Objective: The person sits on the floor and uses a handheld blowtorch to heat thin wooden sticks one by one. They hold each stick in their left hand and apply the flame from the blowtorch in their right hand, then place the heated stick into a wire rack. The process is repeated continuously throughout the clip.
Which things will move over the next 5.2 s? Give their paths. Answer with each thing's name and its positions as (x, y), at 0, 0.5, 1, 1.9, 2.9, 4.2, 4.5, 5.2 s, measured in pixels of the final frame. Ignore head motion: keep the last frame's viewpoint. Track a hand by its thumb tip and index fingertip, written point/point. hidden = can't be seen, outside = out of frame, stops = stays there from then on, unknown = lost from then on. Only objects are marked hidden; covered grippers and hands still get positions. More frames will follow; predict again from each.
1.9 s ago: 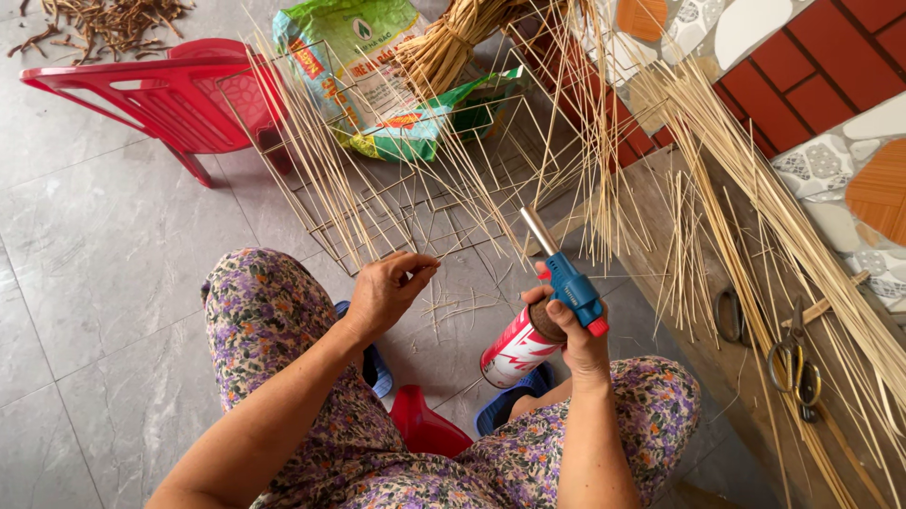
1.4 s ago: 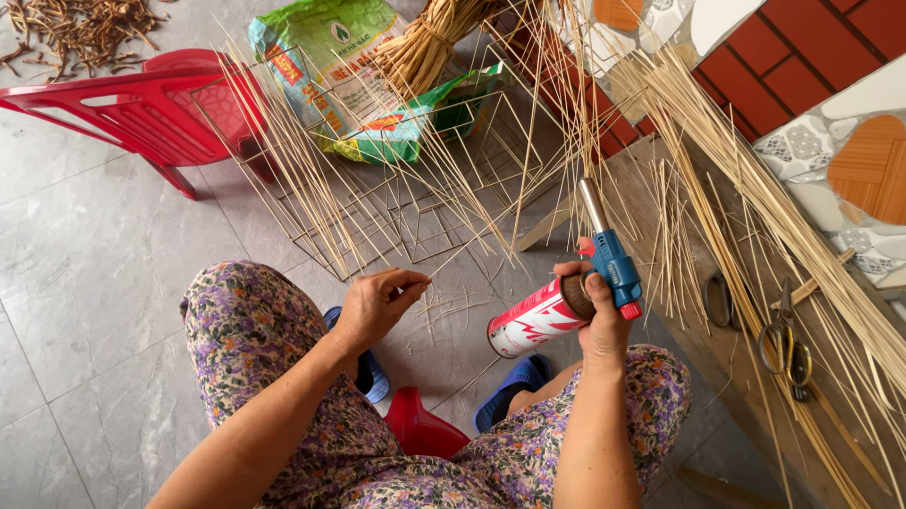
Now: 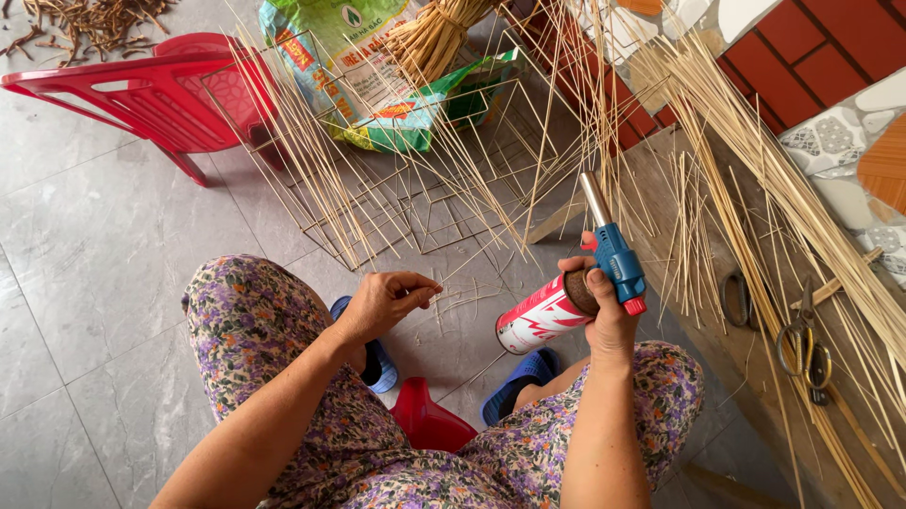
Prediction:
blue blowtorch with red and white gas canister: (582, 288) (530, 320) (567, 288) (511, 304) (511, 320) (530, 308) (531, 305) (514, 315)
thin wooden stick: (484, 249) (472, 227) (467, 246) (485, 382) (454, 243) (470, 238) (469, 237) (451, 223)
left hand: (432, 293)/(437, 287) (430, 276)/(435, 271) (426, 283)/(430, 278) (486, 292)/(494, 280) (425, 253)/(436, 253) stops
right hand: (593, 271)/(592, 237) (519, 309)/(514, 279) (576, 270)/(575, 240) (513, 295)/(499, 263) (500, 311)/(495, 279) (523, 296)/(520, 264) (526, 291)/(523, 260) (505, 302)/(501, 272)

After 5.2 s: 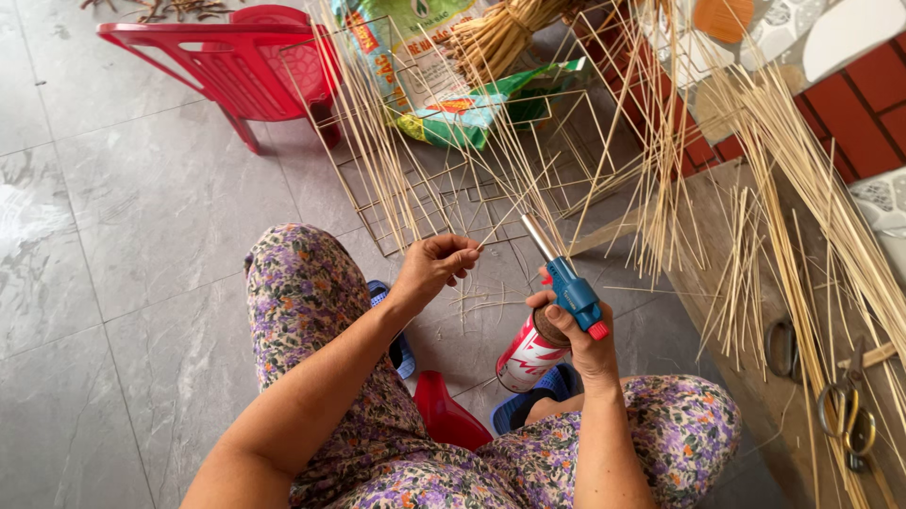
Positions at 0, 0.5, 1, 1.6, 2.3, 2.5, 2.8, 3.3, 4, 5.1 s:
blue blowtorch with red and white gas canister: (555, 322) (571, 309) (582, 310) (596, 310) (582, 311) (583, 313) (584, 309) (577, 307) (572, 309) (592, 341)
thin wooden stick: (503, 221) (377, 126) hidden hidden hidden hidden hidden hidden hidden hidden
thin wooden stick: hidden hidden hidden hidden hidden hidden hidden (507, 184) (505, 186) (530, 227)
left hand: (475, 250)/(478, 250) (386, 123)/(382, 125) (450, 137)/(443, 138) (498, 166)/(495, 178) (499, 186)/(495, 193) (500, 185)/(492, 188) (493, 186)/(487, 191) (492, 191)/(491, 196) (497, 198)/(495, 200) (492, 250)/(492, 246)
right hand: (550, 307)/(546, 277) (573, 294)/(572, 263) (587, 298)/(589, 264) (600, 297)/(598, 265) (585, 294)/(580, 269) (584, 297)/(582, 270) (587, 295)/(584, 268) (581, 291)/(578, 266) (575, 292)/(574, 268) (592, 335)/(582, 298)

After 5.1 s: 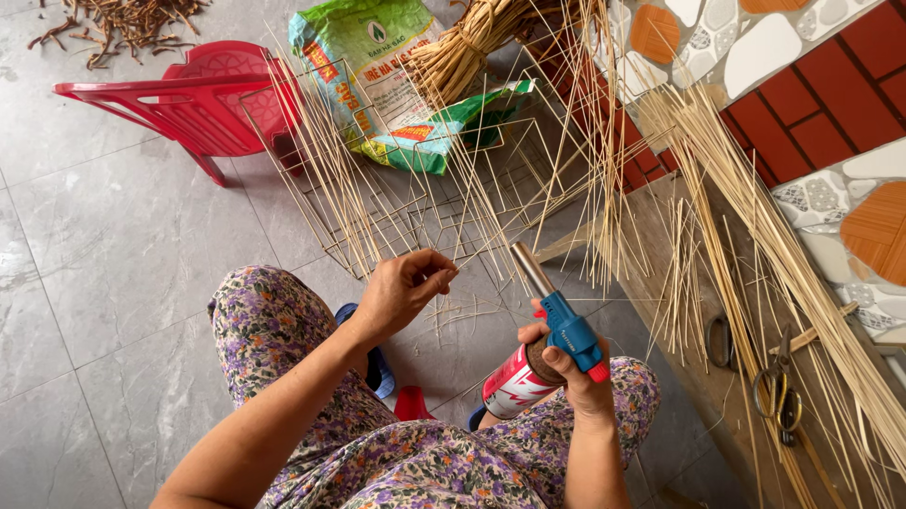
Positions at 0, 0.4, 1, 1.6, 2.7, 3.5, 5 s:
blue blowtorch with red and white gas canister: (548, 356) (571, 345) (608, 326) (542, 365) (542, 344) (525, 322) (542, 314)
thin wooden stick: (484, 249) (485, 258) (475, 279) (450, 279) (441, 271) (500, 386) (482, 311)
left hand: (449, 274)/(450, 270) (437, 290)/(439, 287) (419, 311)/(423, 308) (430, 290)/(433, 295) (434, 271)/(439, 273) (493, 313)/(499, 304) (463, 301)/(466, 303)
right hand: (546, 352)/(537, 314) (574, 335)/(573, 291) (618, 316)/(617, 272) (541, 364)/(531, 316) (543, 336)/(537, 297) (537, 312)/(519, 271) (545, 301)/(543, 262)

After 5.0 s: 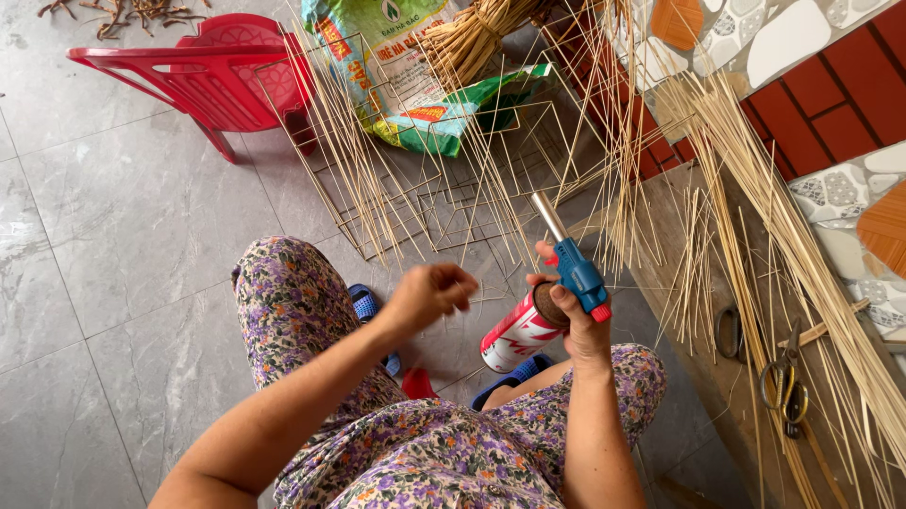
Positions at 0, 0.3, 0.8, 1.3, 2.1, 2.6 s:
blue blowtorch with red and white gas canister: (552, 303) (538, 331) (574, 300) (561, 315) (591, 299) (545, 327)
thin wooden stick: (490, 298) (474, 241) (487, 248) (479, 244) (485, 253) (380, 198)
left hand: (471, 288)/(474, 290) (446, 258)/(448, 264) (446, 287)/(446, 294) (439, 284)/(440, 293) (438, 291)/(441, 300) (381, 195)/(384, 200)
right hand: (556, 290)/(554, 251) (532, 322)/(525, 286) (578, 287)/(575, 250) (560, 305)/(556, 266) (597, 286)/(598, 247) (545, 314)/(541, 281)

